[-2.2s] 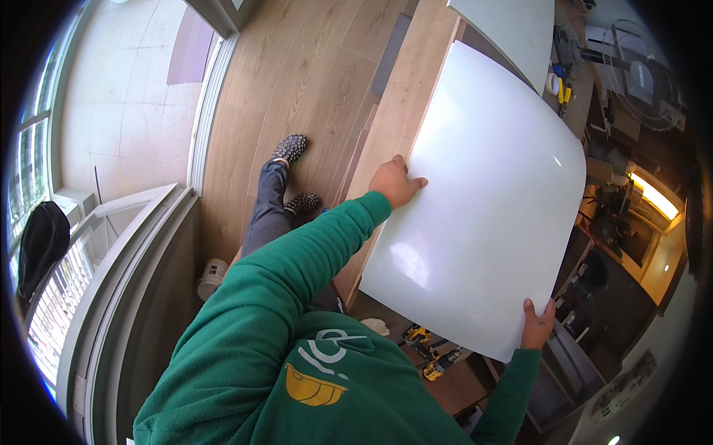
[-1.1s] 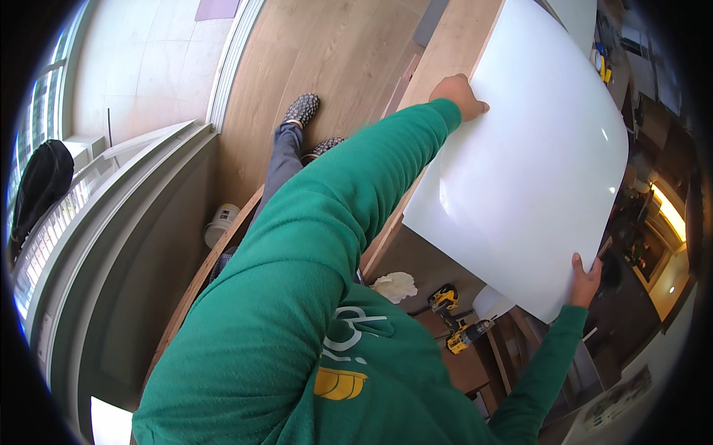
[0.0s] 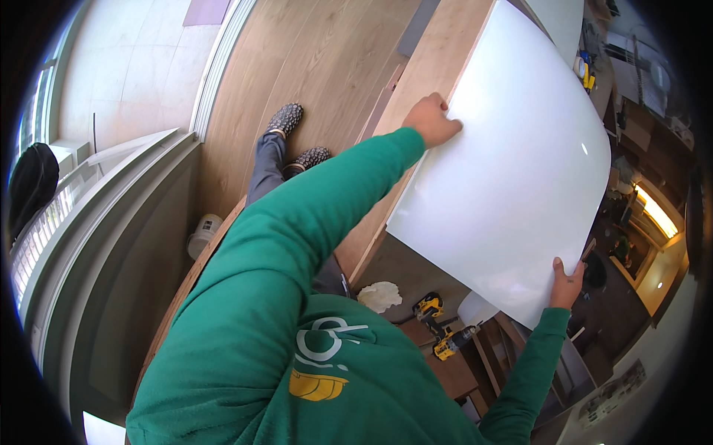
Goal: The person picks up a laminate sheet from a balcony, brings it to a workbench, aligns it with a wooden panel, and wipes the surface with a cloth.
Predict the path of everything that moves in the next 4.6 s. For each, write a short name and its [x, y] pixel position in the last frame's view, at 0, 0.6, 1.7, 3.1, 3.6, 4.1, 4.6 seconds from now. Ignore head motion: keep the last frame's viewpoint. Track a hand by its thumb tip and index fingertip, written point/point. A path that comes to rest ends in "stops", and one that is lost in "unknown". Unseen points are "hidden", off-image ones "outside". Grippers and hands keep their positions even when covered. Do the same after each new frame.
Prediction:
glossy white laminate sheet: [517, 169] [511, 176] [513, 173] [504, 170] [503, 176] [505, 175] [495, 172]
left hand: [454, 130]/[438, 118] [405, 215]/[389, 210] [392, 236]/[411, 194] [408, 199]/[394, 196] [409, 203]/[391, 197] [410, 203]/[391, 199] [396, 192]/[377, 187]

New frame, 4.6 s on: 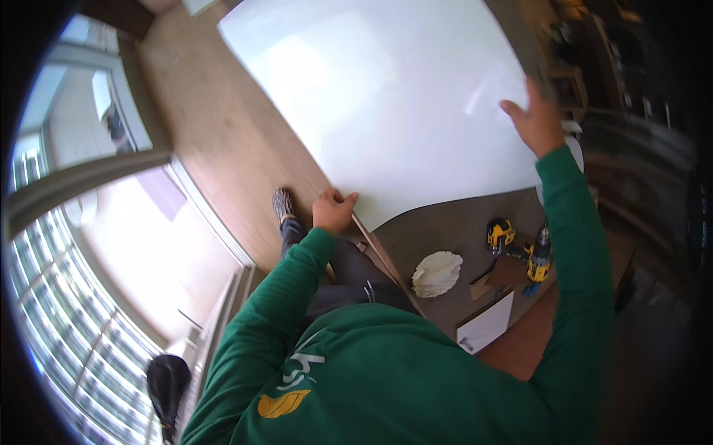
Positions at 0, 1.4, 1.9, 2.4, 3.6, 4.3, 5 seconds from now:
glossy white laminate sheet: [392, 100] [391, 91] [383, 91] [379, 90] [368, 87] [364, 95] [353, 76]
left hand: [356, 195]/[343, 206] [325, 193]/[313, 201] [321, 196]/[309, 203] [310, 195]/[300, 202] [319, 201]/[307, 205] [342, 201]/[334, 203] [320, 152]/[339, 129]
right hand: [507, 104]/[526, 81] [485, 99]/[471, 77] [469, 100]/[460, 80] [458, 88]/[454, 81] [451, 100]/[449, 91] [364, 223]/[363, 228] [374, 220]/[375, 228]

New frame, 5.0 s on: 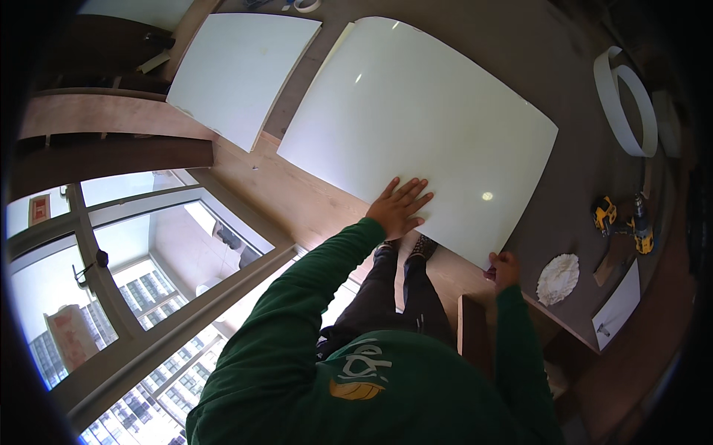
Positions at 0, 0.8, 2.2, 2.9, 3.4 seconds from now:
glossy white laminate sheet: [418, 133] [415, 124] [433, 129] [409, 123] [410, 122]
left hand: [423, 218]/[430, 191] [287, 160]/[285, 159] [392, 27]/[386, 24] [369, 47]/[366, 25] [369, 50]/[366, 31]
right hand: [492, 251]/[495, 257] [449, 226]/[462, 201] [372, 202]/[405, 182] [362, 201]/[391, 179] [326, 173]/[336, 149]

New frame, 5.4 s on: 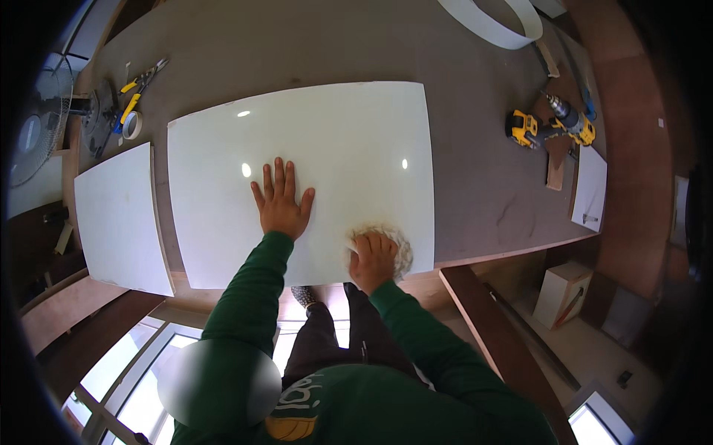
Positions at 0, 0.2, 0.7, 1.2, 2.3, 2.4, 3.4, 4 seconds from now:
crumpled white cloth: [382, 249] [375, 211] [400, 97] [410, 217] [170, 130] [174, 130] [279, 150] [167, 155]
left hand: [299, 191]/[279, 164] [306, 194]/[284, 166] [305, 198]/[283, 170] [308, 195]/[284, 166] [306, 187]/[294, 165] [304, 186]/[290, 165] [246, 253]/[213, 261] [247, 266]/[245, 265]
right hand: [362, 248]/[364, 235] [348, 211]/[349, 199] [376, 88]/[381, 82] [385, 211]/[392, 197] [167, 141]/[167, 133] [173, 139]/[173, 131] [271, 154]/[273, 145] [170, 149]/[169, 140]

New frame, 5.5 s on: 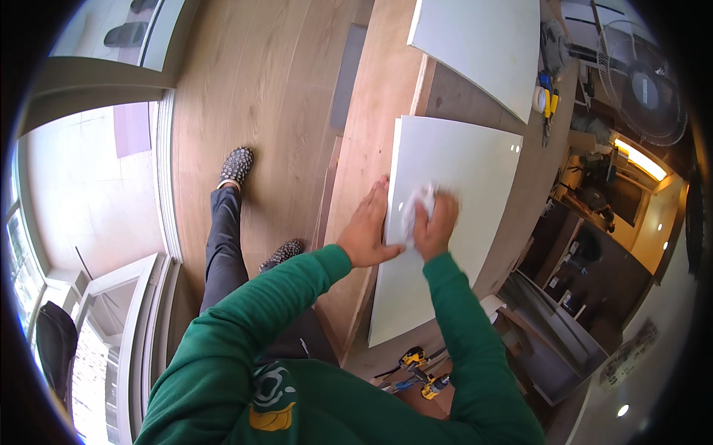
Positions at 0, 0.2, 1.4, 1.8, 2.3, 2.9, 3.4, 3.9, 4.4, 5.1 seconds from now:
crumpled white cloth: [419, 214] [414, 220] [428, 142] [422, 257] stops
wooden backing panel: [396, 167] [399, 164] hidden hidden hidden [400, 163] [415, 137] hidden hidden hidden
left hand: [401, 244]/[387, 181] [400, 254]/[389, 192] [398, 255]/[385, 193] [395, 228]/[380, 168] [412, 125]/[405, 114] [386, 146]/[376, 158] [419, 149]/[402, 154] [418, 135]/[398, 138] [416, 128]/[395, 137] [415, 139]/[405, 139]
right hand: [419, 199]/[429, 193] [408, 210]/[417, 200] [410, 123]/[418, 123] [408, 247]/[416, 244] [410, 250]/[420, 246] [416, 252]/[427, 246] [425, 255]/[434, 247] [411, 251]/[421, 247] stops

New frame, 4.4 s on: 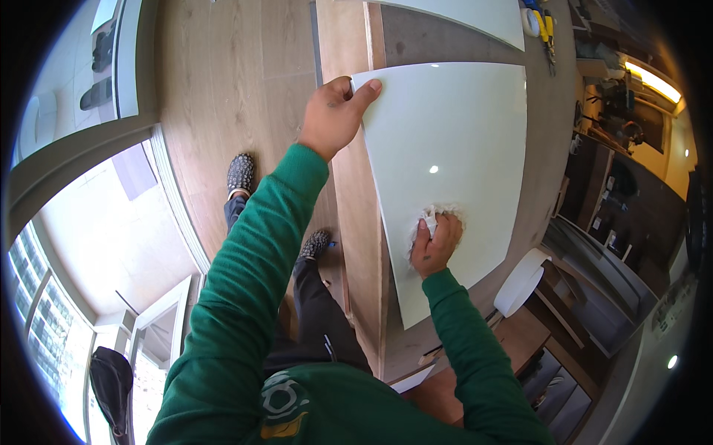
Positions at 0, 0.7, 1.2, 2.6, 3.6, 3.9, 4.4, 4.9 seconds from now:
glossy white laminate sheet: [446, 172] [444, 169] [439, 168] [460, 199] [435, 199] [427, 198] [417, 197] [401, 194]
crumpled white cloth: [435, 226] [437, 227] [435, 226] [434, 225] [422, 297] [419, 300] [405, 309] [410, 341]
left hand: [377, 84]/[363, 101] [379, 96]/[373, 99] [375, 100]/[364, 92] [357, 152]/[336, 173] [358, 90]/[342, 95] [359, 76]/[350, 80] [360, 102]/[334, 109] [363, 317]/[352, 321]
right hand: [421, 221]/[432, 215] [419, 223]/[430, 215] [414, 225]/[424, 216] [404, 215]/[416, 206] [449, 292]/[440, 286] [446, 295]/[438, 288] [432, 308]/[423, 301] [432, 334]/[423, 329]

